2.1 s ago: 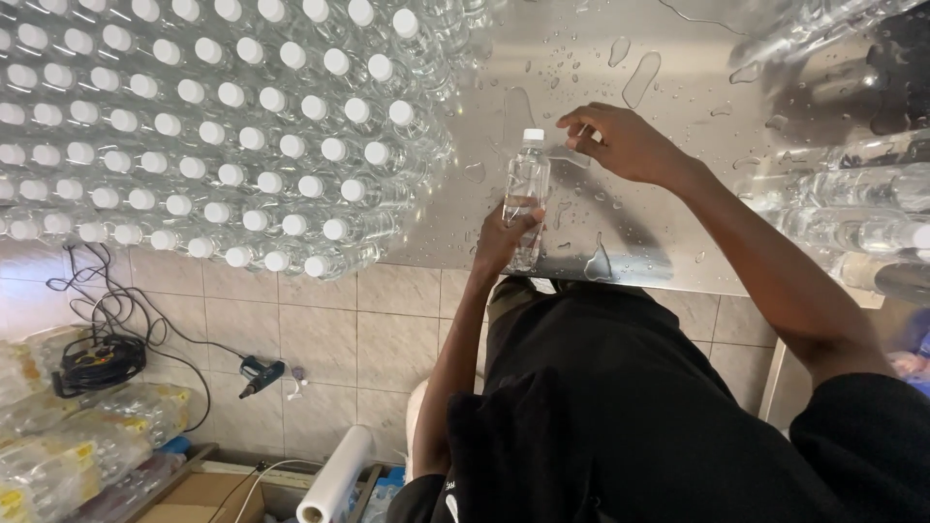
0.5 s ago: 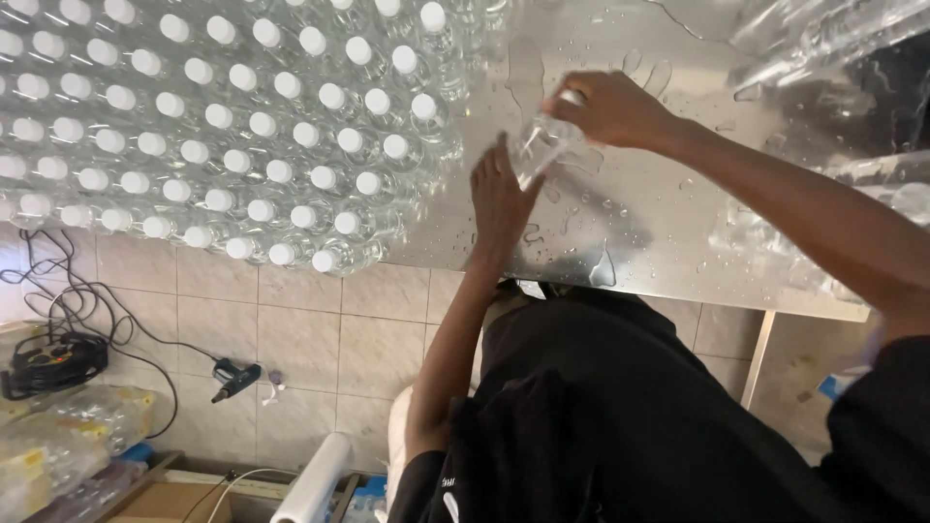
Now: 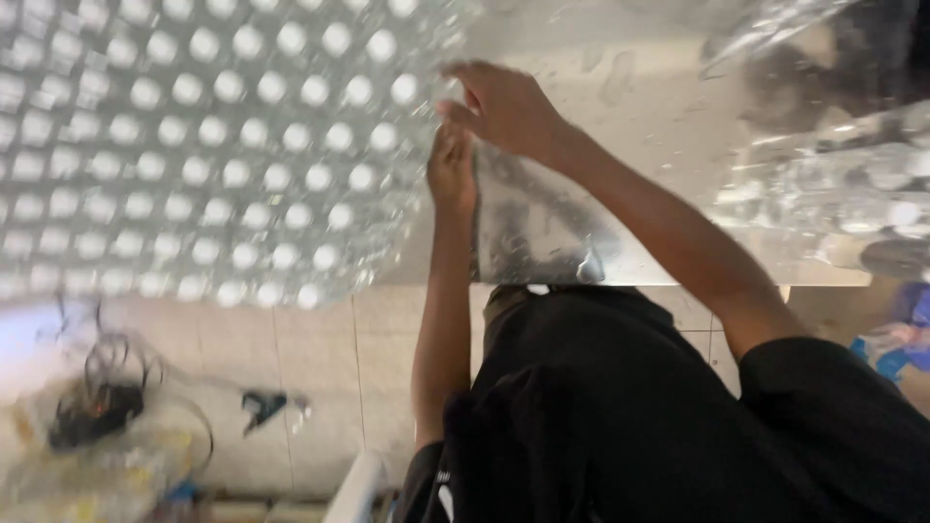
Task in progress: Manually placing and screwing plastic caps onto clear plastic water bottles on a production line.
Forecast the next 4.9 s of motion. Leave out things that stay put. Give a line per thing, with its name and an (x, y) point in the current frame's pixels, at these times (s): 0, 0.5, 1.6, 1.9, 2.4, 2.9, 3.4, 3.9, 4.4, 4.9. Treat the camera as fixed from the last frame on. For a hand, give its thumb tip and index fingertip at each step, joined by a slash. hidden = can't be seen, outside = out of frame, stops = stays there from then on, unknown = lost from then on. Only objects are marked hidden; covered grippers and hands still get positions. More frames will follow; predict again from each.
clear water bottle with white cap: hidden (868, 136) (519, 211) (522, 208) (537, 242) (524, 306) (538, 210) (462, 117) (441, 96) (441, 96)
left hand: (463, 144)/(445, 124) (537, 179)/(534, 164) (545, 213)/(524, 196) (549, 211)/(532, 194) (551, 267)/(548, 220) (515, 321)/(562, 315) (548, 235)/(531, 188) (514, 192)/(476, 156) (524, 222)/(505, 203) (585, 223)/(580, 191)
right hand: (447, 108)/(451, 84) (887, 95)/(903, 147) (581, 174)/(571, 150) (559, 151)/(546, 134) (558, 190)/(583, 192) (587, 291)/(578, 259) (566, 170)/(600, 192) (436, 84)/(455, 70) (687, 107)/(701, 93) (831, 148)/(856, 155)

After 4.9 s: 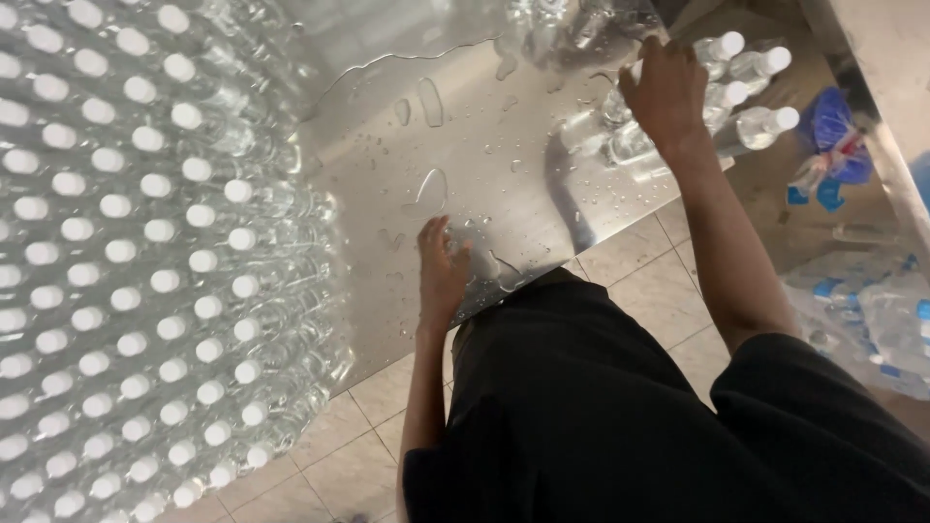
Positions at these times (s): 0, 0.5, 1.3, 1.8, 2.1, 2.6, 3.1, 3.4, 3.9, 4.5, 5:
clear water bottle with white cap: (607, 116) (453, 229) (413, 256) (445, 277) (456, 326) (447, 225) (291, 156) (272, 159) stops
clear water bottle with white cap: hidden hidden hidden hidden hidden hidden hidden hidden (661, 129) (570, 190) (411, 262)
left hand: (463, 244)/(448, 216) (480, 256)/(452, 235) (428, 261)/(418, 257) (461, 314)/(444, 276) (428, 368)/(473, 326) (443, 257)/(411, 223) (424, 250)/(371, 232) (438, 253)/(396, 229) (467, 260)/(435, 232) (530, 270)/(494, 220) (436, 266)/(422, 253)
right hand: (620, 72)/(643, 67) (444, 186)/(439, 164) (415, 210)/(401, 199) (420, 234)/(464, 218) (459, 283)/(449, 253) (430, 191)/(456, 196) (246, 147)/(258, 130) (252, 156)/(237, 122) (668, 86)/(693, 85) (587, 168)/(610, 153) (412, 224)/(405, 193)

